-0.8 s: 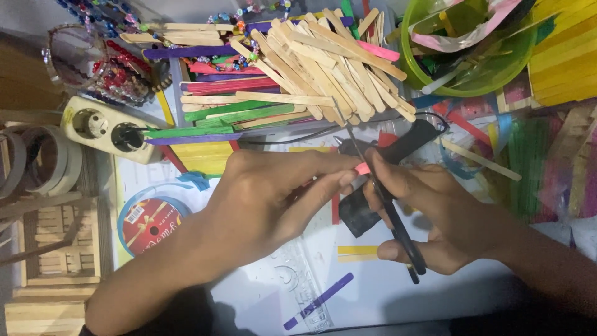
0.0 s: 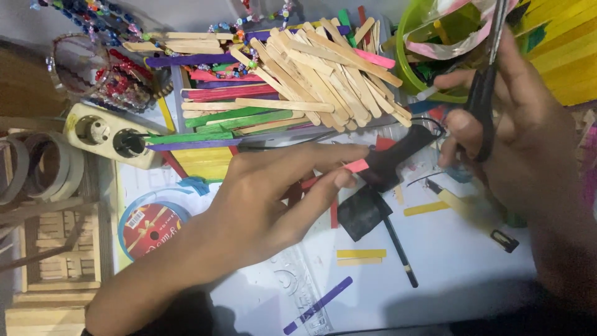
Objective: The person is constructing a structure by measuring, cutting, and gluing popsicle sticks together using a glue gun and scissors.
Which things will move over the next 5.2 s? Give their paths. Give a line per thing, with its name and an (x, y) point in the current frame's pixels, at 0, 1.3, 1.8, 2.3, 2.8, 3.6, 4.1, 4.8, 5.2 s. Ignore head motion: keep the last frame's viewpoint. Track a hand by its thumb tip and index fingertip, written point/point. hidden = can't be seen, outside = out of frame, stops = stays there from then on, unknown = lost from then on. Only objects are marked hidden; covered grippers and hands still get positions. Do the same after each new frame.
black-handled scissors: (485, 82) (500, 199) (479, 190) (469, 182) stops
red popsicle stick: (353, 167) (334, 212) (407, 192) (484, 216) (399, 217) (387, 228) (374, 228) (385, 221) (379, 225)
left hand: (341, 177)/(361, 153) (337, 196)/(339, 175) (358, 224)/(351, 221) (399, 286)/(377, 287) (365, 272)/(379, 240) (365, 267)/(371, 247) (362, 270)/(367, 251) stops
right hand: (450, 113)/(485, 33) (521, 241)/(525, 210) (506, 233)/(504, 224) (427, 225)/(408, 220) (364, 210)/(364, 209) (374, 214)/(369, 211) (371, 213)/(365, 214) (371, 215)/(367, 214) (371, 217)/(365, 209)

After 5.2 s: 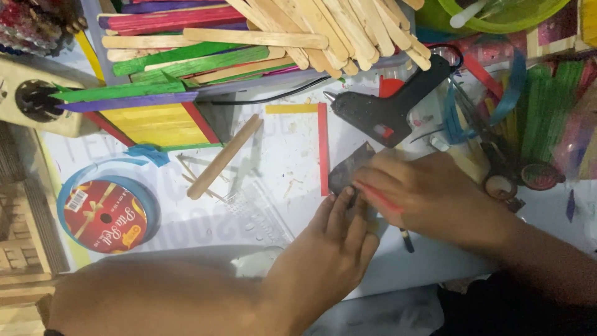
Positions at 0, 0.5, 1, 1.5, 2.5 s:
red popsicle stick: (379, 197) (390, 182) (376, 200) (385, 191) (383, 189)

